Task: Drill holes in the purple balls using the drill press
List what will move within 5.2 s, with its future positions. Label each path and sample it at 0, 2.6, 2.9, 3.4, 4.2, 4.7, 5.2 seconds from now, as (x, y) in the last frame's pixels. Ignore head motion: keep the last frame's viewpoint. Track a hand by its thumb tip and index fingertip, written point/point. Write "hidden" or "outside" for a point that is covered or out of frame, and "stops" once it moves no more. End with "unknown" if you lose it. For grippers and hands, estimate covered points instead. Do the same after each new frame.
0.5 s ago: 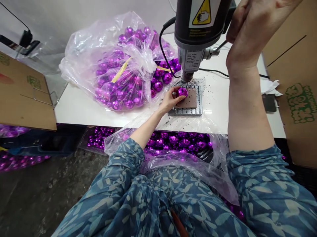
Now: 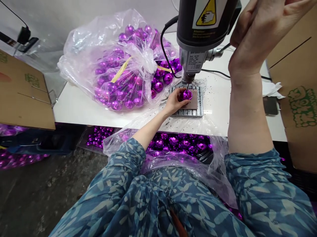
shiny purple ball: hidden (175, 92) (178, 94) (185, 94) stops
drill press feed lever: hidden hidden hidden hidden (226, 52) (222, 57) (226, 48)
left hand: (189, 100)/(187, 89) (178, 85)/(178, 88) (178, 87)/(178, 89) (188, 96)/(184, 88) (190, 99)/(187, 89) stops

